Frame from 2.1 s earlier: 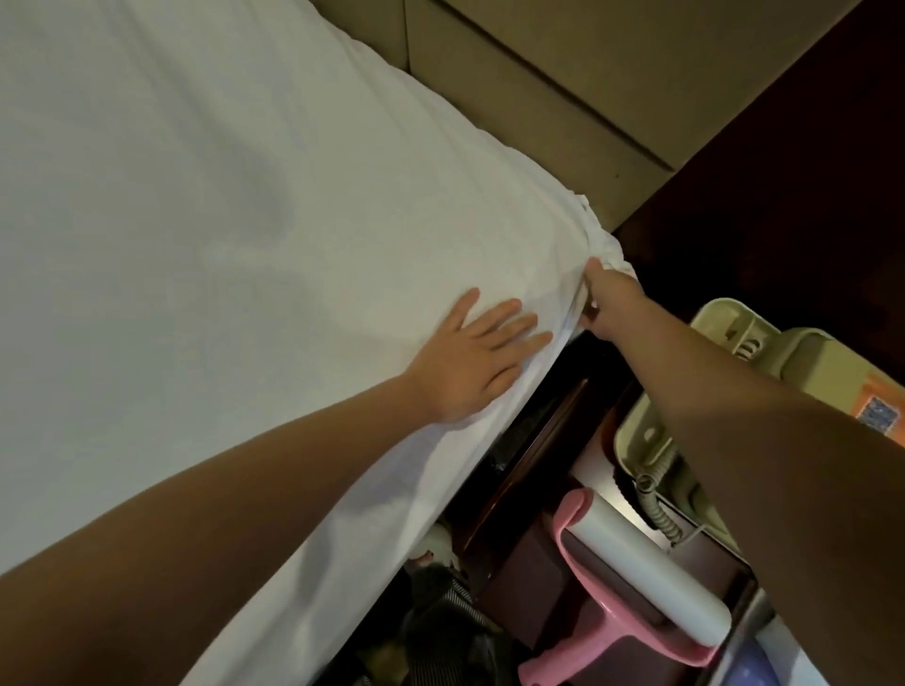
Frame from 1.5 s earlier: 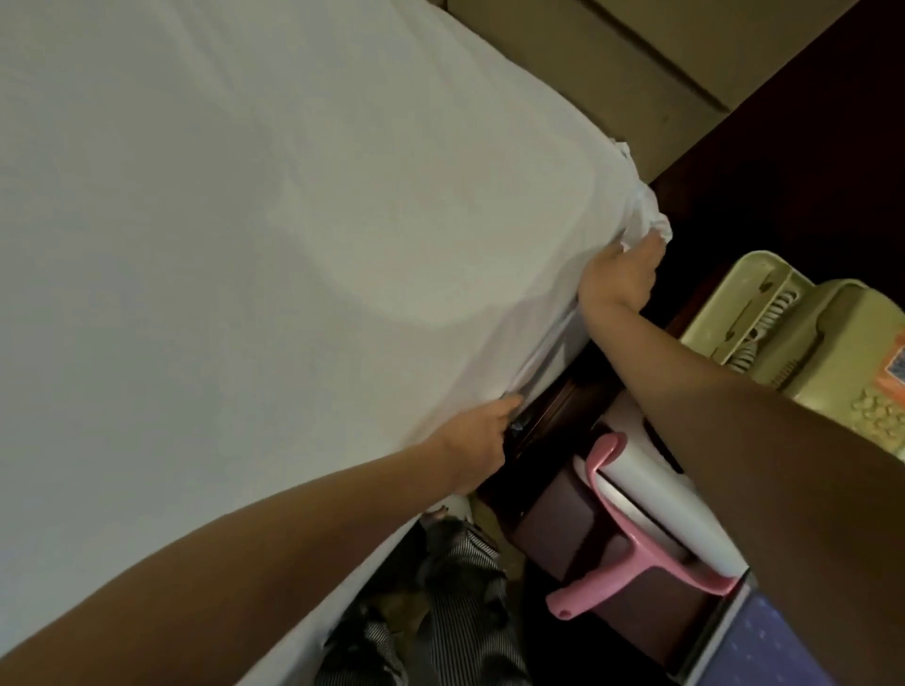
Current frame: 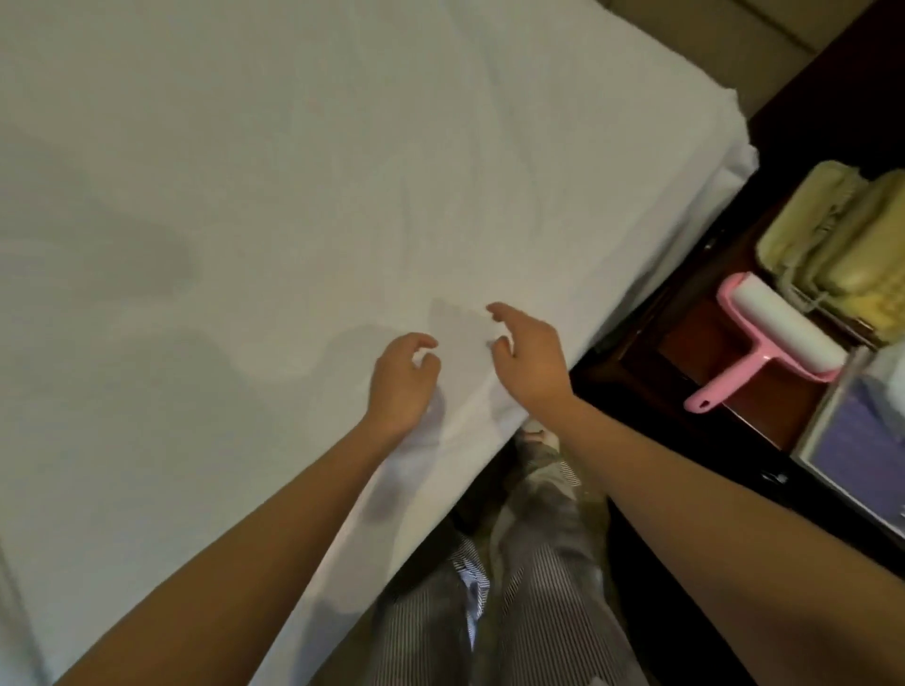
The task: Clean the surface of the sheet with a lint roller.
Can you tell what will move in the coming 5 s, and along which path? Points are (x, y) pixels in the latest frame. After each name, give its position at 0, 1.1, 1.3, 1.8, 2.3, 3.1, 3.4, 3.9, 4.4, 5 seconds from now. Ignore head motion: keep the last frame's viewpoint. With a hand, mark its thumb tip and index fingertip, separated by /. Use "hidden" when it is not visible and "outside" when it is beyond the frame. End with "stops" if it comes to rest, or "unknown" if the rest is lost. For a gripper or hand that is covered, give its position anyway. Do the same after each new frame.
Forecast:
pink lint roller: (774, 339) (764, 265) (709, 162) (643, 77) (640, 82) (647, 69) (607, 106) (603, 115) (614, 107) (657, 94)
left hand: (428, 355)/(435, 342) (753, 298)/(736, 294) (710, 180)/(686, 185) (637, 76)/(621, 71) (634, 79)/(618, 55) (622, 99)/(626, 78) (585, 110)/(577, 102) (583, 116)/(579, 102) (605, 112)/(634, 84) (647, 107)/(676, 79)
right hand: (501, 331)/(491, 304) (871, 289)/(851, 270) (861, 217)/(831, 203) (640, 155)/(708, 105) (636, 155)/(709, 109) (641, 159)/(686, 151) (653, 171)/(684, 154) (647, 183)/(678, 164) (675, 187)/(697, 179) (681, 194)/(704, 183)

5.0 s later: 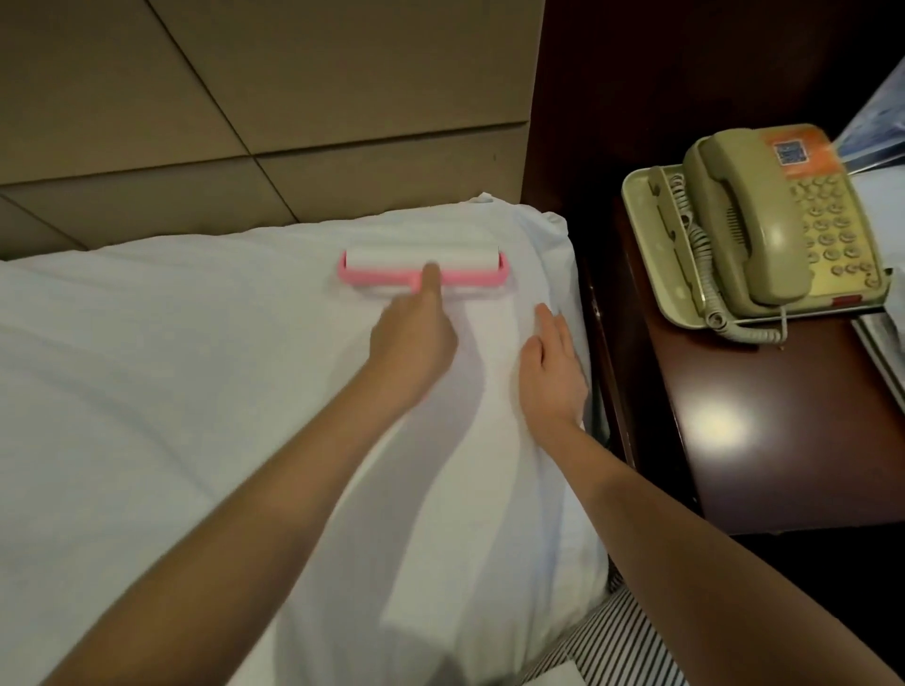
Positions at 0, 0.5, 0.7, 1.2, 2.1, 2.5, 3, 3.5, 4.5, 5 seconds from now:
pink lint roller: (421, 272) (438, 292) (445, 239) (447, 266) (357, 507) (390, 341) (395, 360) (388, 470) (410, 349) (424, 308)
left hand: (425, 308)/(425, 254) (440, 333)/(440, 274) (454, 278)/(450, 224) (453, 310)/(456, 249) (350, 571)/(359, 488) (399, 422)/(389, 330) (400, 420)/(386, 344) (377, 567)/(375, 456) (421, 411)/(403, 341) (432, 368)/(419, 296)
right hand: (540, 334)/(548, 300) (553, 336)/(562, 314) (554, 337)/(562, 312) (552, 376)/(569, 355) (505, 476)/(521, 414) (519, 488)/(526, 435) (520, 491)/(530, 437) (527, 491)/(545, 439) (567, 497)/(568, 450) (572, 490)/(582, 454)

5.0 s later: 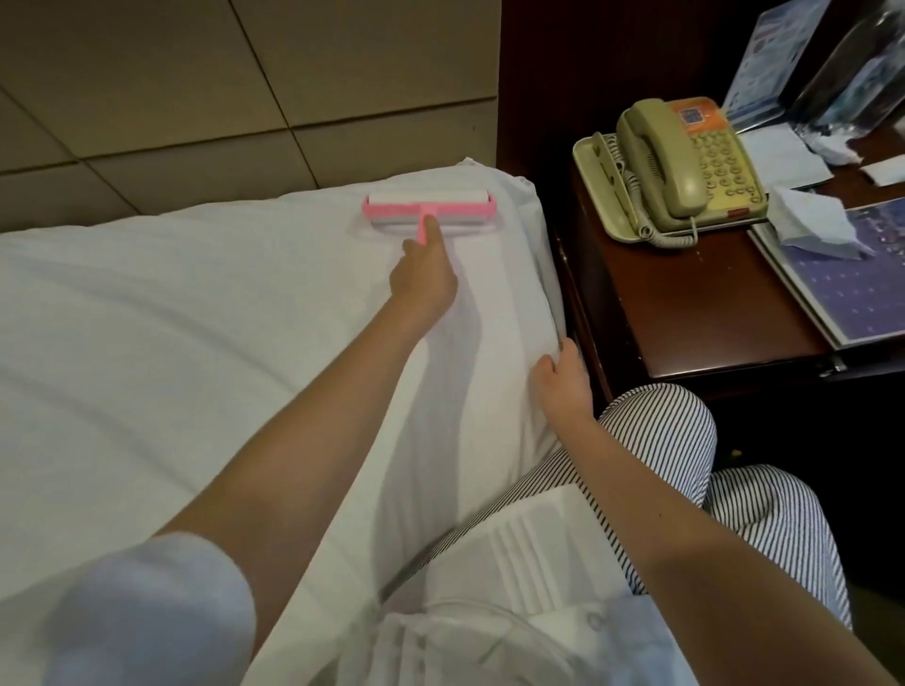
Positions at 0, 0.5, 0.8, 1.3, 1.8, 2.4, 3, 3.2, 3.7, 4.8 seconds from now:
pink lint roller: (428, 211) (439, 311) (445, 254) (451, 248) (455, 342) (370, 363) (386, 381) (382, 295) (389, 367) (351, 262)
left hand: (436, 256)/(424, 206) (437, 384)/(432, 314) (454, 306)/(447, 251) (445, 310)/(446, 252) (452, 410)/(451, 342) (361, 433)/(356, 357) (388, 507)/(378, 407) (382, 361)/(377, 293) (397, 430)/(391, 356) (346, 322)/(337, 262)
right hand: (546, 356)/(554, 339) (548, 357)/(555, 344) (555, 358)/(562, 352) (558, 356)/(564, 370) (565, 355)/(567, 369) (519, 349)/(531, 326) (488, 367)/(494, 326) (492, 365)/(495, 327) (504, 357)/(509, 323) (485, 337)/(498, 300)

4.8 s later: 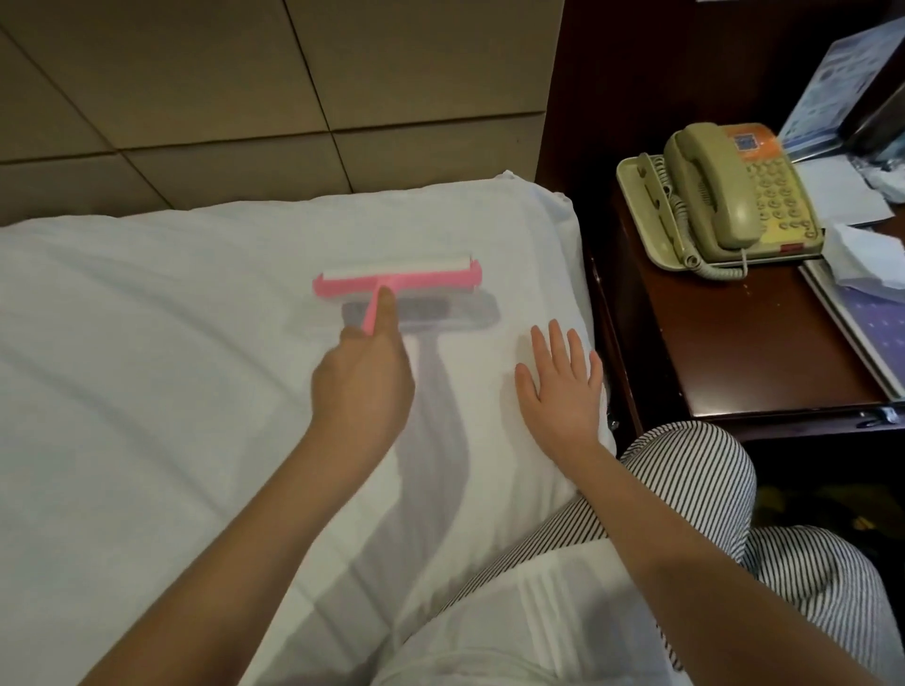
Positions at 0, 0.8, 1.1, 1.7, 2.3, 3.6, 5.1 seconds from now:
pink lint roller: (394, 280) (395, 273) (399, 182) (402, 200) (404, 334) (436, 437) (433, 539)
left hand: (385, 341)/(379, 278) (391, 325)/(393, 265) (409, 214)/(398, 171) (410, 246)/(400, 199) (422, 376)/(401, 318) (424, 551)/(405, 453) (433, 657)/(433, 553)
right hand: (524, 364)/(536, 323) (496, 356)/(507, 313) (496, 357)/(509, 314) (503, 364)/(508, 320) (520, 387)/(517, 344) (559, 423)/(537, 381) (545, 519)/(561, 467)

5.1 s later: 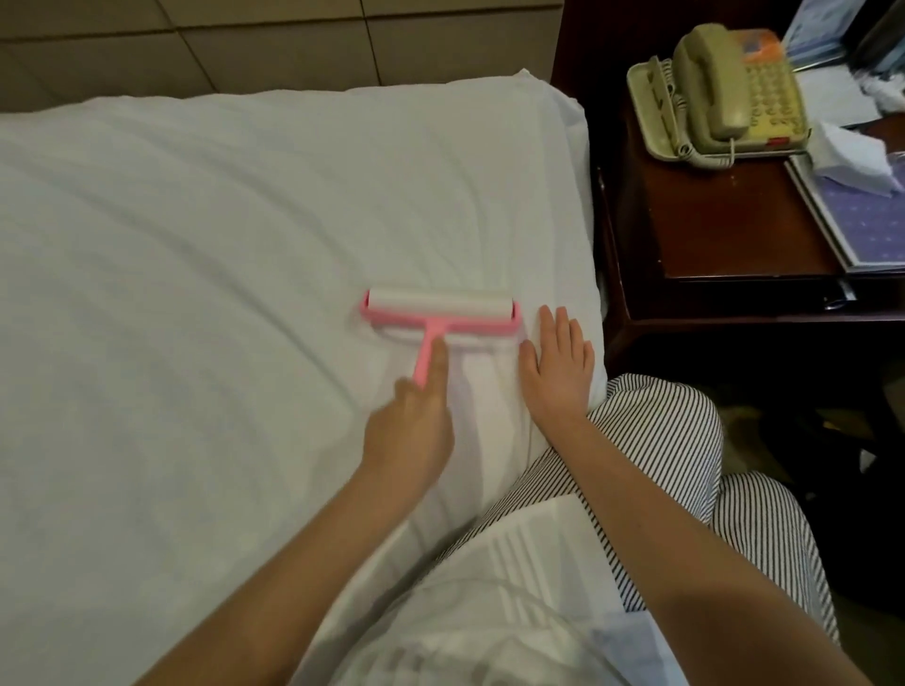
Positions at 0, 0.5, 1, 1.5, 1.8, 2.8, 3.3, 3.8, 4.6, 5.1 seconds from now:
pink lint roller: (437, 318) (447, 317) (452, 245) (449, 259) (516, 340) (567, 223) (434, 305) (419, 324) (412, 341) (476, 269)
left hand: (432, 406)/(437, 330) (440, 393)/(445, 318) (452, 306)/(455, 239) (430, 304)/(429, 244) (496, 419)/(516, 338) (551, 253)/(563, 214) (401, 353)/(409, 297) (376, 375)/(387, 317) (367, 407)/(387, 346) (459, 320)/(470, 266)
right hand: (531, 342)/(548, 305) (538, 350)/(555, 316) (555, 351)/(561, 340) (592, 353)/(601, 354) (600, 353)/(601, 364) (612, 358)/(611, 352) (581, 345)/(606, 328) (568, 346)/(594, 320) (558, 344)/(589, 317) (566, 353)/(587, 321)

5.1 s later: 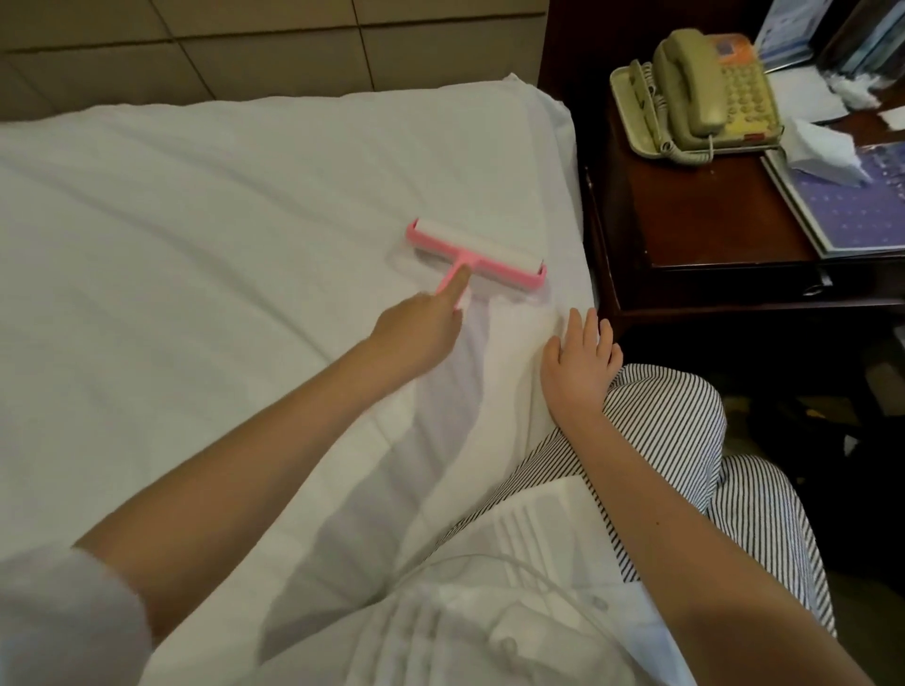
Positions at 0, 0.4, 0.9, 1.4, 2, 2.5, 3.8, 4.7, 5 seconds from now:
pink lint roller: (472, 257) (447, 294) (376, 273) (374, 337) (384, 361) (399, 255) (416, 226) (416, 326) (425, 288)
left hand: (457, 306)/(466, 255) (425, 319)/(438, 272) (367, 311)/(362, 264) (374, 389)/(369, 328) (380, 437)/(379, 366) (398, 306)/(388, 257) (421, 267)/(413, 221) (420, 403)/(409, 344) (426, 348)/(416, 296)
right hand: (560, 338)/(578, 308) (542, 338)/(561, 308) (454, 373)/(457, 333) (474, 361)/(482, 320) (493, 354)/(506, 318) (497, 352)/(503, 319) (494, 353)/(505, 314) (512, 357)/(517, 314) (552, 337)/(572, 315)

